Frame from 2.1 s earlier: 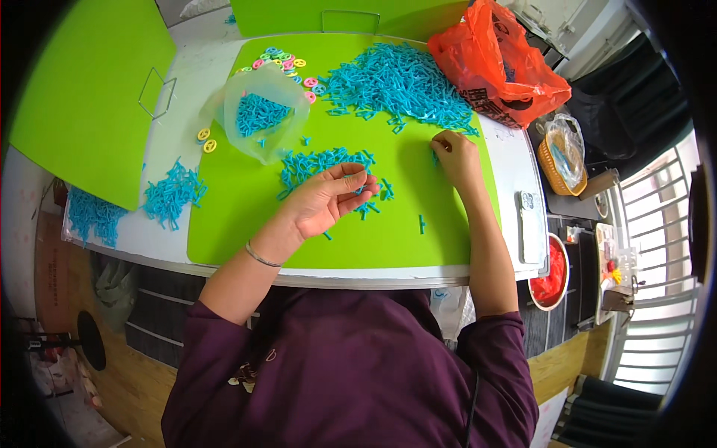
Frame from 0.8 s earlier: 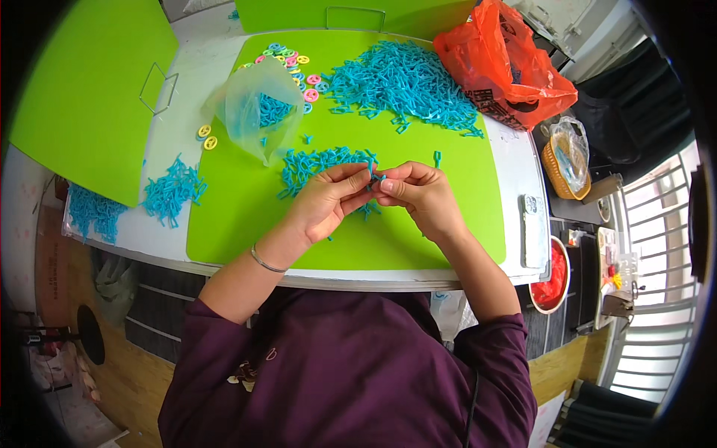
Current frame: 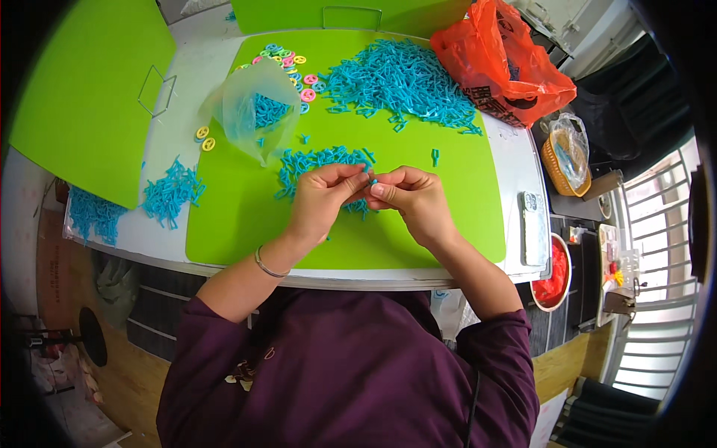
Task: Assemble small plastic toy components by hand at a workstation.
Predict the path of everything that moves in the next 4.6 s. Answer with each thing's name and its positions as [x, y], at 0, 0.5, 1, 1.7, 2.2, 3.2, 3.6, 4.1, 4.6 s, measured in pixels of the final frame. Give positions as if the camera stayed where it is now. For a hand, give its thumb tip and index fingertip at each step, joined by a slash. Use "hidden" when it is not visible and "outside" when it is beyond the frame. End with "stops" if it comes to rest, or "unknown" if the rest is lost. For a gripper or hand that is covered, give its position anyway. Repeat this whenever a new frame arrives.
blue plastic stem piece: [367, 169] [368, 172] [355, 158] [361, 185] [334, 144] [359, 164] [364, 171] [366, 175] [336, 157]
blue plastic loop clip: [435, 157] [435, 157] [435, 157] [435, 157] [422, 154] [396, 148] [378, 162] [374, 166] hidden
left hand: [363, 177]/[367, 171] [361, 181]/[364, 173] [366, 174]/[365, 163] [361, 174]/[366, 183] [338, 151]/[345, 140] [348, 157]/[354, 164] [352, 162]/[361, 164] [354, 169]/[360, 172] [316, 149]/[324, 149]
right hand: [378, 186]/[376, 184] [378, 188]/[374, 185] [379, 183]/[366, 174] [448, 147]/[448, 134] [424, 161]/[424, 154] [398, 154]/[391, 151] [387, 157]/[375, 157] [378, 164]/[372, 163] [394, 153]/[385, 152]

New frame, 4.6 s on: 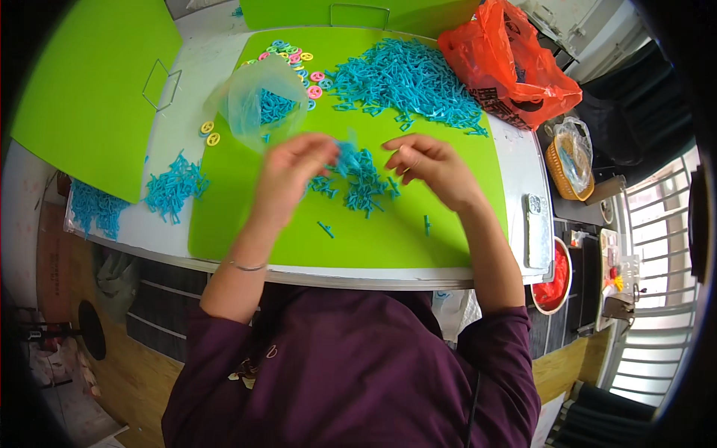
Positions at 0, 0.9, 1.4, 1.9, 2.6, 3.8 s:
left hand: [325, 146]/[332, 146] [285, 128]/[280, 109] [369, 167]/[367, 164] [359, 157]/[367, 155] [366, 169]/[369, 163] [358, 164]/[357, 151]
right hand: [402, 153]/[394, 151] [409, 153]/[406, 138] [410, 148]/[406, 143] [416, 148]/[418, 141] [393, 164]/[390, 154] [405, 185]/[406, 175]

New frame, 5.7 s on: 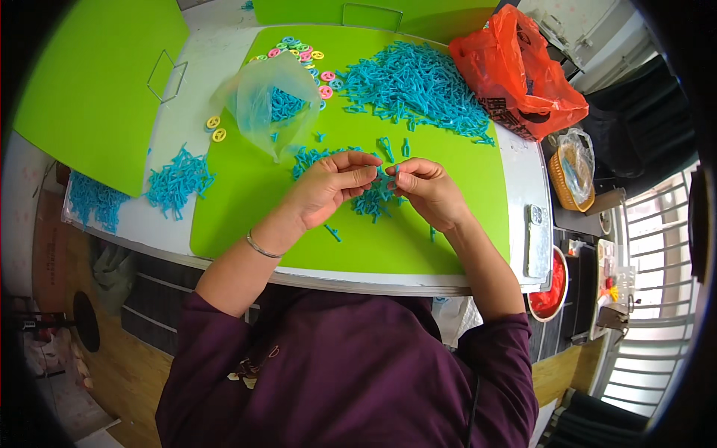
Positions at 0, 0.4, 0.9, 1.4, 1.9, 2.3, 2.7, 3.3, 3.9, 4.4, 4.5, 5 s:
blue plastic stem piece: [379, 171] [377, 169] [383, 188] [386, 191] [387, 188] [393, 163] [365, 143] [363, 143] [349, 139] [368, 150] [373, 156] [376, 158]
blue plastic loop clip: [406, 148] [406, 148] [406, 148] [406, 148] [406, 148] [406, 148] [406, 148] [383, 156] hidden hidden hidden hidden
left hand: [368, 170]/[373, 162] [366, 168]/[370, 159] [377, 187]/[376, 185] [378, 190]/[375, 190] [379, 189]/[374, 192] [387, 173]/[390, 175] [352, 150]/[365, 152] [355, 151]/[364, 150] [340, 140]/[352, 141] [360, 158]/[368, 155] [364, 162]/[372, 158] [369, 168]/[376, 162]
right hand: [402, 175]/[396, 171] [402, 172]/[396, 169] [397, 183]/[394, 181] [397, 183]/[396, 183] [395, 186]/[395, 185] [412, 153]/[404, 152] [421, 148]/[422, 137] [402, 162]/[400, 152] [405, 198]/[407, 187] [398, 191]/[395, 185] [393, 192]/[390, 186] [399, 164]/[391, 171]

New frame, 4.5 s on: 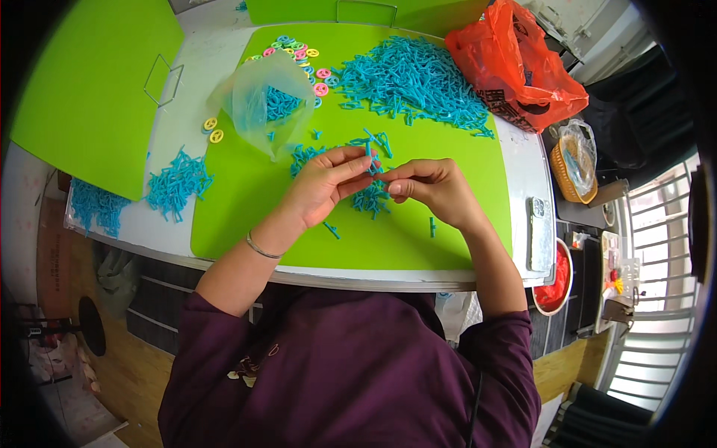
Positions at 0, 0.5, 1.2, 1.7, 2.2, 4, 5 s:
blue plastic stem piece: [371, 152] [374, 154] [376, 165] [353, 141] [191, 150] hidden hidden
blue plastic stem piece: hidden hidden hidden hidden hidden [378, 172] [345, 131]
left hand: [362, 158]/[369, 154] [366, 164]/[374, 158] [367, 169]/[370, 166] [363, 158]/[366, 145] [197, 163]/[194, 143] [373, 167]/[388, 161] [345, 135]/[351, 129]
right hand: [392, 187]/[389, 182] [397, 159]/[389, 167] [390, 167]/[386, 172] [396, 157]/[378, 162] [425, 119]/[422, 111] [410, 166]/[407, 156] [405, 168]/[405, 161]

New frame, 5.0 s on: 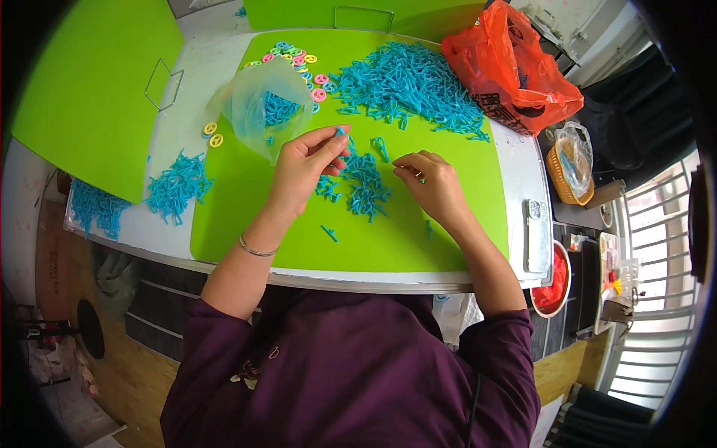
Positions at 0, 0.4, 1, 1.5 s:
blue plastic stem piece: [342, 136] [351, 142] [350, 146] [366, 165]
left hand: [341, 139]/[347, 134] [345, 149]/[352, 131] [351, 153]/[354, 147] [360, 160]/[369, 156]
right hand: [401, 171]/[401, 164] [393, 169]/[395, 161] [387, 186]/[388, 177] [403, 162]/[392, 154]

